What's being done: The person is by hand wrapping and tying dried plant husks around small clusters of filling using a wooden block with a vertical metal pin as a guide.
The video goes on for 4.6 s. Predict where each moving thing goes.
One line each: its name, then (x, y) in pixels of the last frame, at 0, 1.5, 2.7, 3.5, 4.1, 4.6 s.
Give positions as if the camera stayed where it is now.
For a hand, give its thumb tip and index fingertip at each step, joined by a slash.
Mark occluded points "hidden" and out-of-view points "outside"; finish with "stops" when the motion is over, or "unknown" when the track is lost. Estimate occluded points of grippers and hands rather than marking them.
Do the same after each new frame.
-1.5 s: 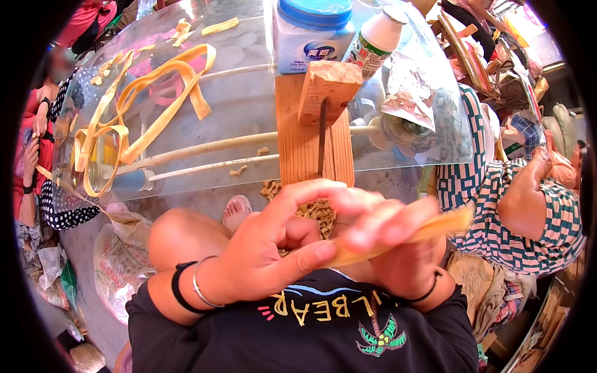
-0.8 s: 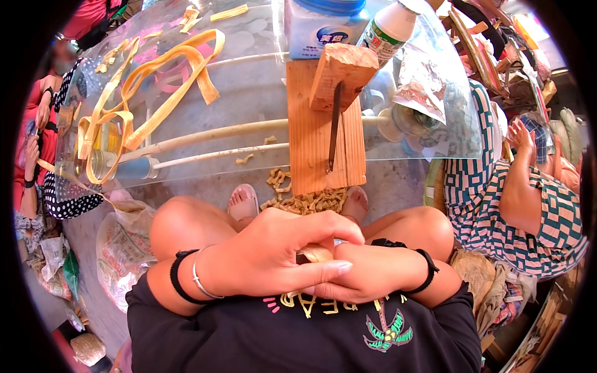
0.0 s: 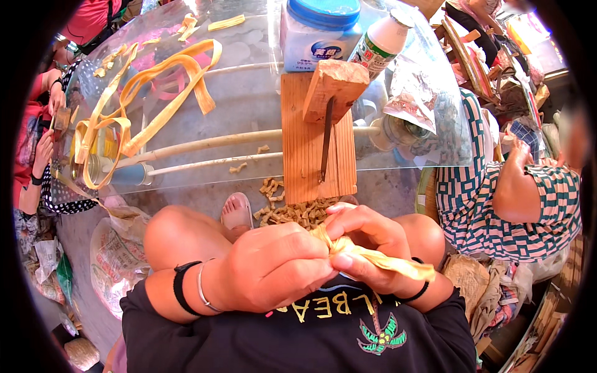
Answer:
short yellow husk strip: (366, 256) (330, 260) (310, 287) (326, 254) (349, 272) (354, 272)
left hand: (329, 274)/(329, 267) (297, 254)/(279, 256) (273, 294)/(275, 281) (284, 251)/(276, 220) (328, 291)/(339, 266) (321, 273)/(310, 263)
right hand: (330, 261)/(327, 236) (339, 270)/(346, 266) (318, 291)/(337, 300) (409, 235)/(376, 222) (326, 298)/(317, 299) (318, 279)/(304, 271)

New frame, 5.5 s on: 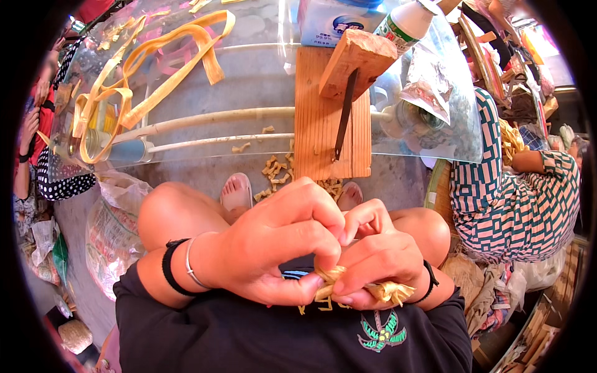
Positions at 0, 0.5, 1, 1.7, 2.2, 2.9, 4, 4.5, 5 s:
short yellow husk strip: (359, 286) (337, 233) (357, 249) (348, 261) (353, 237) (338, 147) hidden hidden hidden
long yellow husk strip: (133, 62) (133, 62) (133, 62) (133, 62) (133, 62) (133, 62) (124, 77) (142, 101) (165, 155)
left hand: (319, 271)/(325, 264) (317, 244)/(323, 228) (326, 271)/(333, 268) (322, 279)/(296, 270) (338, 276)/(347, 231) (315, 155)/(306, 144) (212, 73)/(203, 71) (320, 269)/(323, 254) (352, 258)/(356, 248)
right hand: (333, 295)/(339, 290) (327, 240)/(339, 227) (338, 250)/(360, 234) (358, 268)/(361, 237) (359, 253)/(368, 226) (351, 152)/(361, 145) (348, 234)/(350, 216) (312, 265)/(309, 250) (347, 270)/(344, 246)

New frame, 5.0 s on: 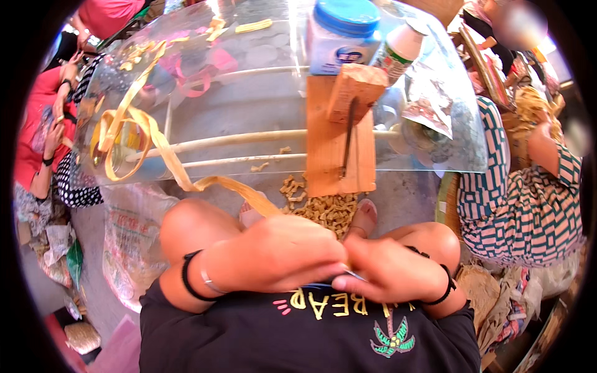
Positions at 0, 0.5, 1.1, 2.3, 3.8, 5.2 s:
long yellow husk strip: (185, 183) (152, 199) (225, 182) (192, 105) (214, 82) (158, 124)
left hand: (341, 270)/(343, 262) (336, 271)/(317, 265) (336, 256)/(343, 225) (305, 246)/(295, 243) (336, 201)/(342, 158) (379, 242)/(377, 193)
right hand: (340, 281)/(341, 260) (341, 270)/(325, 287) (350, 264)/(353, 248) (426, 186)/(385, 184) (350, 189)/(369, 159) (349, 230)/(348, 205)

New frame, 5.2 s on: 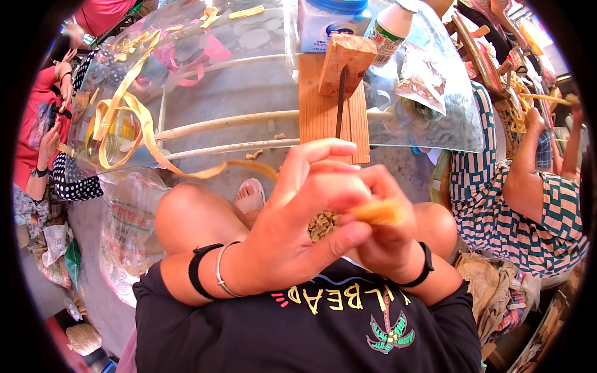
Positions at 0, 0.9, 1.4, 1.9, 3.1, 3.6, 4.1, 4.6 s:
long yellow husk strip: (182, 173) (187, 152) (198, 159) (211, 159) (219, 154) (229, 142) (231, 142) (227, 135)
left hand: (363, 232)/(362, 190) (341, 223)/(324, 182) (338, 239)/(326, 235) (319, 226)/(327, 189) (322, 240)/(310, 238) (332, 245)/(329, 203) (308, 234)/(331, 220) (278, 219)/(265, 207)
right hand: (339, 220)/(336, 200) (347, 197)/(341, 248) (334, 199)/(318, 213) (334, 225)/(331, 212) (336, 229)/(340, 240) (346, 208)/(358, 248) (343, 214)/(365, 250) (339, 215)/(363, 251)

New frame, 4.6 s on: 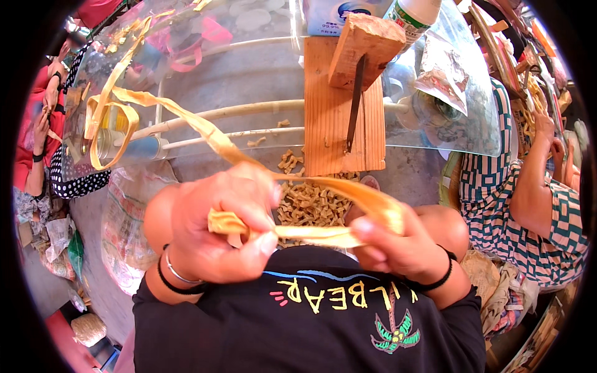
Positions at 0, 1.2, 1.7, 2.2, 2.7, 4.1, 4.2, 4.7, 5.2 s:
long yellow husk strip: (215, 138) (152, 148) (147, 178) (195, 183) (225, 168) (401, 171) (401, 169) (423, 172) (408, 181)
left hand: (277, 240)/(261, 230) (319, 117)/(310, 111) (366, 264)/(368, 231) (313, 256)/(329, 233) (347, 245)/(354, 224) (356, 251)/(376, 217) (362, 241)/(370, 207) (346, 244)/(341, 219) (349, 245)/(370, 235)
right hand: (345, 229)/(370, 266) (368, 130)/(375, 121) (352, 240)/(342, 227) (549, 226)/(539, 220) (338, 245)/(339, 245) (366, 213)/(377, 203) (373, 214)/(384, 203) (439, 183)/(391, 195) (419, 188)/(405, 233)

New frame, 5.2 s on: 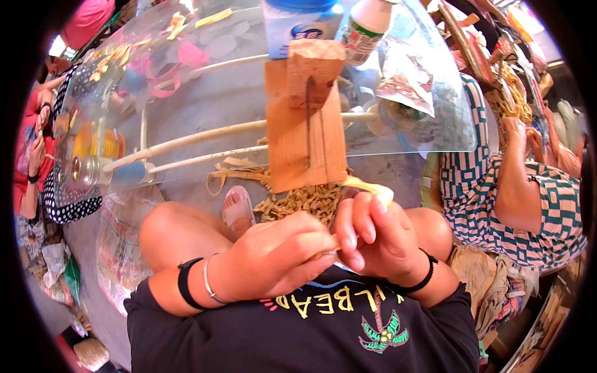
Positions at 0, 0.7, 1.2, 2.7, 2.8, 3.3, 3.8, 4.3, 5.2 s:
long yellow husk strip: (368, 187) (324, 236) (321, 161) (290, 134) (300, 187) (328, 264) (246, 211) (368, 203) (385, 236)
left hand: (320, 254)/(333, 242) (308, 267)/(307, 227) (300, 172)/(295, 156) (278, 146)/(268, 151) (289, 197)/(278, 185) (330, 280)/(322, 193) (335, 275)/(345, 254) (319, 282)/(323, 269) (316, 226)/(317, 207)
right hand: (380, 193)/(370, 238) (334, 252)/(323, 244) (349, 153)/(347, 146) (344, 168)/(345, 160) (327, 212)/(324, 186) (303, 262)/(296, 248) (312, 300)/(325, 288) (335, 242)/(326, 242) (326, 231)/(349, 227)

